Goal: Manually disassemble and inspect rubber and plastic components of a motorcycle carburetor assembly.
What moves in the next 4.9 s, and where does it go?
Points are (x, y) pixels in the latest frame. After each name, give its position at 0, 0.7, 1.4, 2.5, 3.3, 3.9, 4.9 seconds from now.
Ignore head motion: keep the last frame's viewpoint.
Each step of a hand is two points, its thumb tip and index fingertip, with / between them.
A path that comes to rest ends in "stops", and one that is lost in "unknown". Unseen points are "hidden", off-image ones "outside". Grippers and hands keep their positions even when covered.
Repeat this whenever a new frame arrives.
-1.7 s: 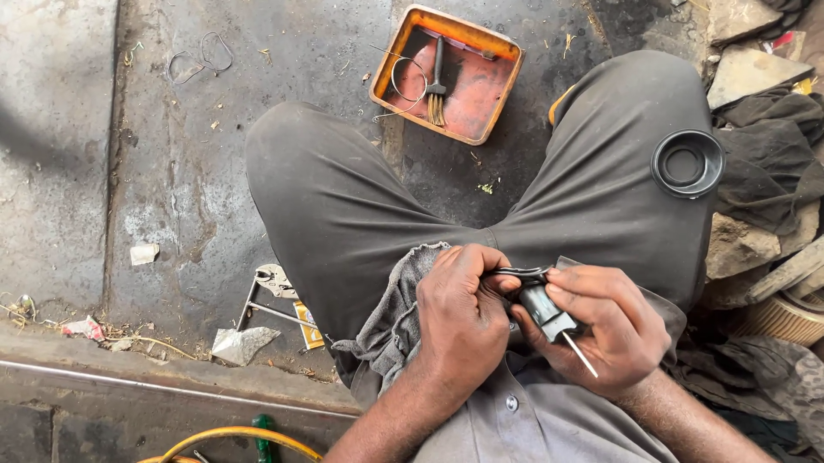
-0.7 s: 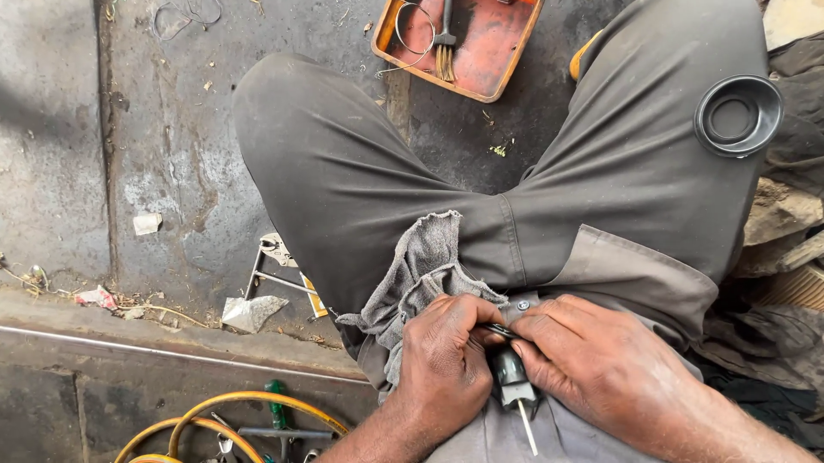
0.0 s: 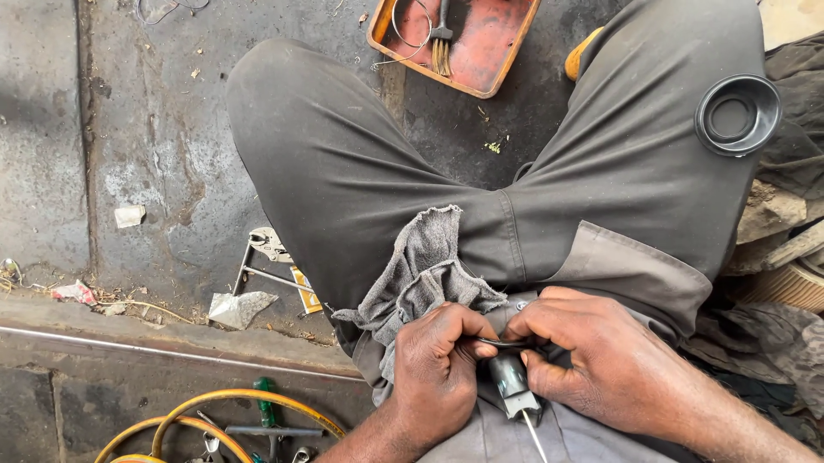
carburetor slide with black rubber diaphragm and needle: (510, 376) (506, 397) (508, 397) (513, 397) (507, 400) (502, 396) (499, 351)
left hand: (487, 334)/(483, 341) (475, 375)/(489, 348) (480, 384)/(478, 372) (486, 384)/(499, 355) (474, 385)/(479, 369) (472, 380)/(474, 367) (489, 329)/(486, 317)
right hand: (526, 371)/(511, 338) (523, 378)/(513, 358) (522, 362)/(524, 345) (522, 383)/(520, 363) (523, 380)/(503, 363) (533, 387)/(505, 370) (518, 338)/(499, 298)

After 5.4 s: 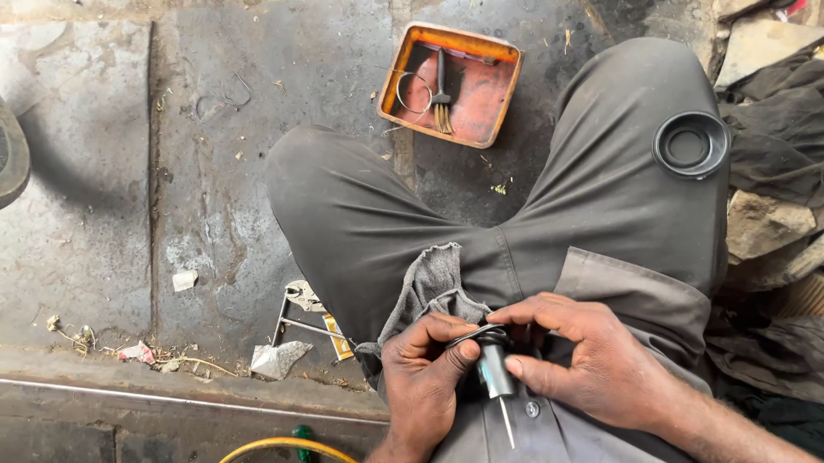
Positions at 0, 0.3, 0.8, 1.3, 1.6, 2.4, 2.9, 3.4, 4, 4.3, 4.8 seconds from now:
carburetor slide with black rubber diaphragm and needle: (494, 368) (501, 371) (508, 369) (507, 378) (506, 381) (510, 372) (516, 381) (517, 388) (525, 370) stops
left hand: (480, 345)/(475, 334) (490, 351)/(483, 338) (493, 348)/(488, 335) (497, 357)/(491, 342) (492, 359)/(489, 347) (501, 352)/(493, 330) (507, 353)/(498, 340) (510, 360)/(503, 348) (517, 342)/(507, 319) (501, 333)/(505, 329) (511, 337)/(505, 334)
right hand: (519, 362)/(495, 326) (507, 356)/(502, 327) (514, 344)/(500, 318) (515, 363)/(500, 338) (520, 361)/(499, 339) (528, 372)/(514, 336) (519, 374)/(505, 334) (528, 368)/(516, 342) (531, 364)/(530, 339) (535, 358)/(534, 332) (542, 353)/(532, 326)

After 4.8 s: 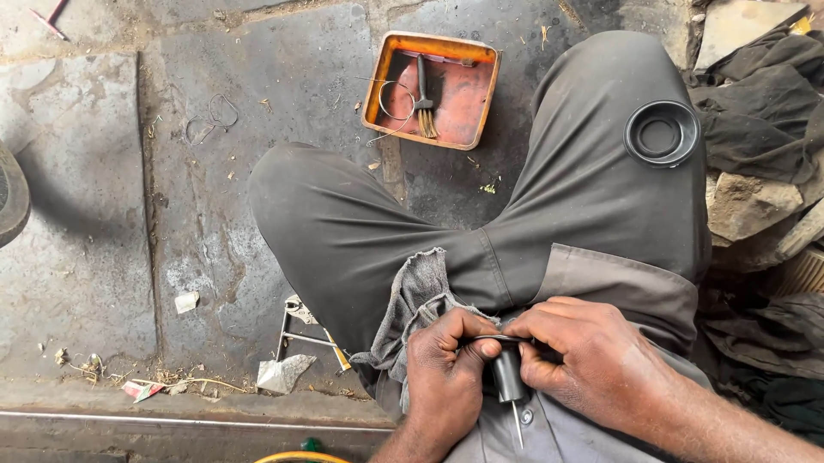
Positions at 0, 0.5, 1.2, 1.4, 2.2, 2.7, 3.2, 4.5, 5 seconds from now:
carburetor slide with black rubber diaphragm and needle: (507, 372) (505, 368) (498, 316) (504, 311) (542, 324) (537, 318) (520, 324) (530, 316) (533, 333)
left hand: (496, 343)/(489, 340) (491, 339)/(495, 336) (467, 292)/(474, 315) (471, 288)/(481, 309) (507, 306)/(511, 294) (512, 313)/(508, 313) (492, 312)/(494, 313) (492, 308)/(494, 310) (502, 322)/(513, 309)
right hand: (525, 357)/(514, 330) (522, 353)/(504, 324) (532, 317)/(517, 314) (538, 302)/(521, 302) (521, 350)/(515, 294) (510, 340)/(543, 298) (504, 343)/(511, 308) (519, 336)/(522, 298) (546, 338)/(534, 322)

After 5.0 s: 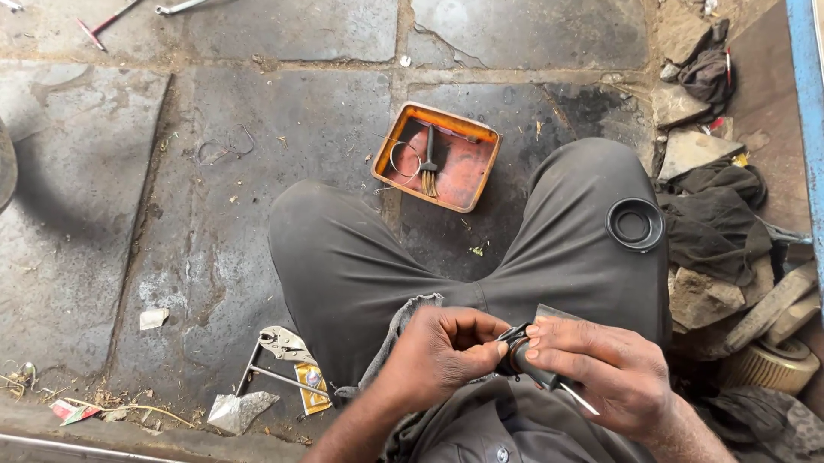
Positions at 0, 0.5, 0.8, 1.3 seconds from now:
carburetor slide with black rubber diaphragm and needle: (532, 360) (523, 368) (509, 364) (519, 357)
left hand: (504, 349)/(512, 339) (503, 352)/(497, 342) (499, 330)/(486, 307) (499, 363)/(503, 325)
right hand: (544, 366)/(537, 347) (541, 391)/(520, 365) (528, 399)/(522, 385) (547, 370)/(539, 365)

